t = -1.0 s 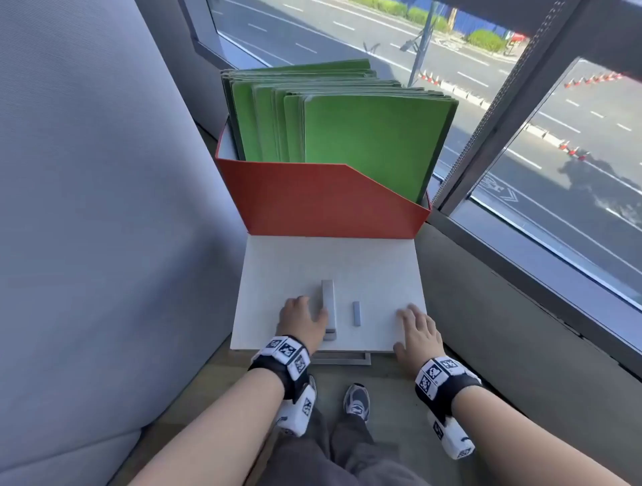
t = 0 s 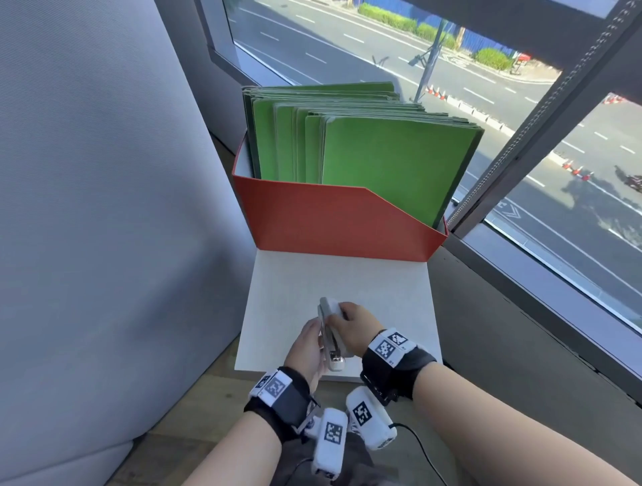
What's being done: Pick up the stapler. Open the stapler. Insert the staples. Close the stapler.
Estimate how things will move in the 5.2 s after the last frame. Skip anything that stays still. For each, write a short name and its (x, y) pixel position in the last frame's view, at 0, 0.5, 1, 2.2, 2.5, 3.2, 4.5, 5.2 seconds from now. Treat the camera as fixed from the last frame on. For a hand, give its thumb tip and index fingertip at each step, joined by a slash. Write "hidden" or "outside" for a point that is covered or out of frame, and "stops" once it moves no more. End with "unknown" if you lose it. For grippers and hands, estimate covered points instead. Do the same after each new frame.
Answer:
light gray stapler: (330, 334) (329, 329) (323, 345) (330, 328) (332, 327) (336, 328) (341, 325) (336, 336)
silver strip of staples: (366, 336) (366, 336) (366, 336) (366, 336) (369, 342) (342, 315) hidden hidden
left hand: (318, 321)/(333, 320) (319, 318)/(337, 309) (318, 326)/(336, 327) (323, 320)/(335, 310) (327, 320)/(339, 313) (339, 320)/(346, 309) (337, 317)/(348, 310) (328, 308)/(346, 316)
right hand: (330, 314)/(333, 322) (329, 340)/(336, 295) (336, 318)/(345, 328) (364, 348)/(364, 321) (373, 338)/(370, 329) (347, 313)/(346, 303) (361, 265)/(361, 257) (340, 304)/(336, 298)

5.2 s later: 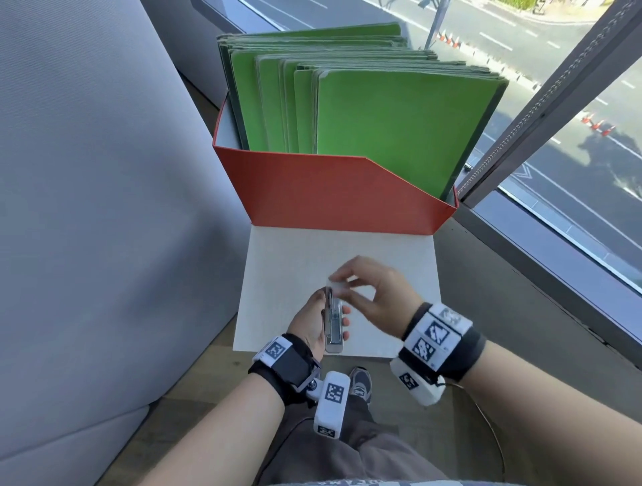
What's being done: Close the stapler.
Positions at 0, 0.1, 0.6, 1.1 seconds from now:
light gray stapler: (334, 321) (335, 312) (340, 301) (324, 290)
left hand: (326, 289)/(345, 297) (323, 275)/(349, 292) (353, 290)/(348, 280) (335, 278)/(334, 272)
right hand: (337, 290)/(333, 282) (337, 315)/(334, 306) (344, 320)/(347, 308) (326, 308)/(330, 299)

